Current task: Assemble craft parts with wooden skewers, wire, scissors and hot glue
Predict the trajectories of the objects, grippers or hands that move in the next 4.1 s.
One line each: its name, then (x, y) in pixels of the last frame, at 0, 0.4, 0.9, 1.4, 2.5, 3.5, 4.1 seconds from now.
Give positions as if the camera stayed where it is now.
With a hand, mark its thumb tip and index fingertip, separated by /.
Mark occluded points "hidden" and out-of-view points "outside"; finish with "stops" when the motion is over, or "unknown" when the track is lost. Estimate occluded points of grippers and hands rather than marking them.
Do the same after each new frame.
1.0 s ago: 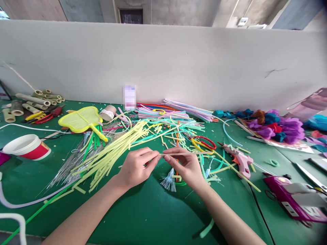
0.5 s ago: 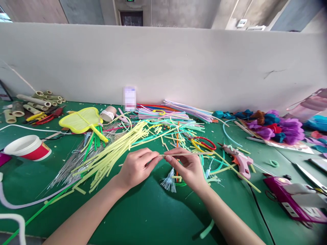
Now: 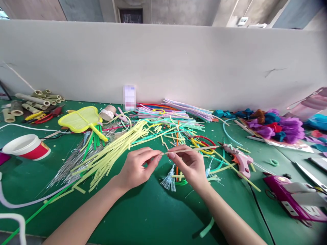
long wooden skewer: (181, 151) (185, 148) (180, 148) (167, 151) (148, 162) (155, 148) (155, 145)
left hand: (160, 157)/(164, 156) (163, 157)/(160, 157) (162, 156)/(161, 162) (159, 154)/(156, 161) (157, 147)/(161, 157) (153, 153)/(160, 149) (157, 148)/(159, 153)
right hand: (169, 154)/(167, 153) (167, 155)/(167, 158) (171, 151)/(167, 155) (176, 143)/(188, 131) (167, 155)/(161, 151) (169, 152)/(165, 148) (165, 150)/(164, 154)

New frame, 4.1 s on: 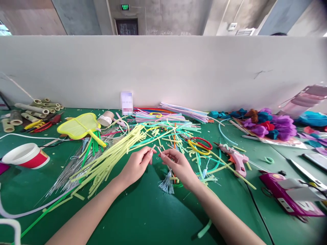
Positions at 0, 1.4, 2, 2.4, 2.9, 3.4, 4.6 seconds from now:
scissors with yellow and red handles: (197, 144) (203, 154) (183, 163) (162, 172) (166, 171) (165, 171) (162, 170)
long wooden skewer: (152, 148) (149, 145) (138, 144) (142, 144) (147, 152) (146, 152) (145, 149)
short wooden skewer piece: (163, 157) (151, 180) stops
left hand: (154, 151)/(156, 156) (151, 147)/(151, 155) (145, 141)/(146, 146) (147, 144)/(147, 149) (153, 151)/(154, 157) (150, 152)/(149, 159) (147, 150)/(146, 157)
right hand: (162, 153)/(161, 157) (193, 153)/(202, 156) unknown

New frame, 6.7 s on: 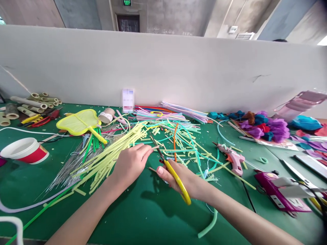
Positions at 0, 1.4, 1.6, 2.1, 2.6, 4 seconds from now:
scissors with yellow and red handles: (169, 167) (178, 177) (178, 177) (175, 174) (177, 155) (170, 158)
long wooden skewer: (152, 149) (148, 164) (147, 164) (145, 160) (157, 153) (156, 150)
left hand: (150, 150)/(151, 153) (158, 160)/(162, 154) (158, 161)/(162, 155) (156, 157)/(158, 156) (157, 155)/(161, 155) (158, 151)/(154, 162)
right hand: (157, 170)/(170, 180) (163, 174)/(175, 184) (162, 173)/(174, 183) (160, 172)/(173, 183) (176, 160)/(183, 161) (173, 161)/(176, 155)

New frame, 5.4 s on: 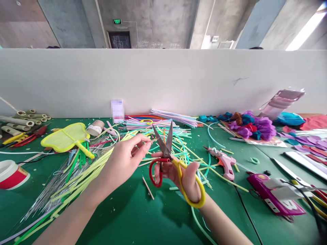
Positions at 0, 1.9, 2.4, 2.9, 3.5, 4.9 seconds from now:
scissors with yellow and red handles: (171, 162) (182, 181) (179, 185) (177, 182) (173, 180) (170, 175)
long wooden skewer: (151, 141) (177, 182) (176, 186) (175, 180) (166, 170) (157, 163)
left hand: (150, 143)/(150, 145) (166, 189)/(176, 185) (161, 186)/(175, 188) (165, 180)/(173, 183) (160, 173)/(162, 182) (163, 164)/(158, 182)
right hand: (195, 158)/(153, 156) (165, 175)/(165, 162) (172, 177)/(169, 165) (168, 182)/(166, 170) (164, 175)/(164, 171) (166, 172)/(166, 173)

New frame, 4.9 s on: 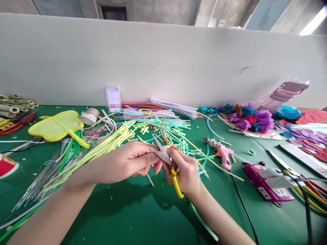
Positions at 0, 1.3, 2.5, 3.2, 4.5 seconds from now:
scissors with yellow and red handles: (170, 165) (170, 166) (167, 166) (169, 161) (187, 142)
long wooden skewer: (157, 154) (158, 149) (155, 144) (157, 149) (150, 153)
left hand: (164, 155)/(159, 173) (162, 148)/(157, 163) (155, 146)/(151, 158) (158, 150)/(148, 164) (150, 155)/(155, 154)
right hand: (165, 163)/(165, 164) (161, 159)/(167, 168) (157, 172)/(160, 162) (160, 160)/(161, 166) (176, 140)/(181, 136)

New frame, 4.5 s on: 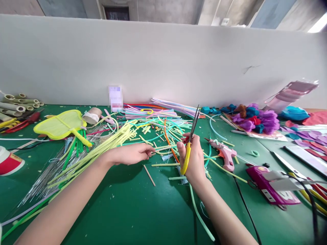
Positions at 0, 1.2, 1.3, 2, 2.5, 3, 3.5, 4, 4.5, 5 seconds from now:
scissors with yellow and red handles: (190, 143) (175, 152) (173, 152) (167, 159) (167, 159) (168, 157) stops
long wooden skewer: (152, 153) (148, 179) stops
short wooden skewer piece: (163, 152) (158, 130) (159, 134) (158, 139) (157, 138) (158, 138) (157, 139) (158, 135) (157, 139) (157, 135)
left hand: (152, 155)/(156, 154) (151, 133)/(156, 132) (152, 136)/(159, 134) (154, 140)/(150, 147) (153, 140)/(151, 142) (151, 138)/(149, 144) (159, 139)/(151, 151) (152, 138)/(149, 144) (158, 138)/(148, 152) (150, 138)/(150, 143)
right hand: (178, 141)/(183, 136) (172, 153)/(163, 146) (170, 154)/(162, 149) (157, 151)/(158, 159) (158, 149)/(161, 161) (159, 148)/(163, 160) (161, 151)/(164, 158) (159, 148)/(161, 161) (161, 151)/(165, 157) (158, 148)/(162, 160)

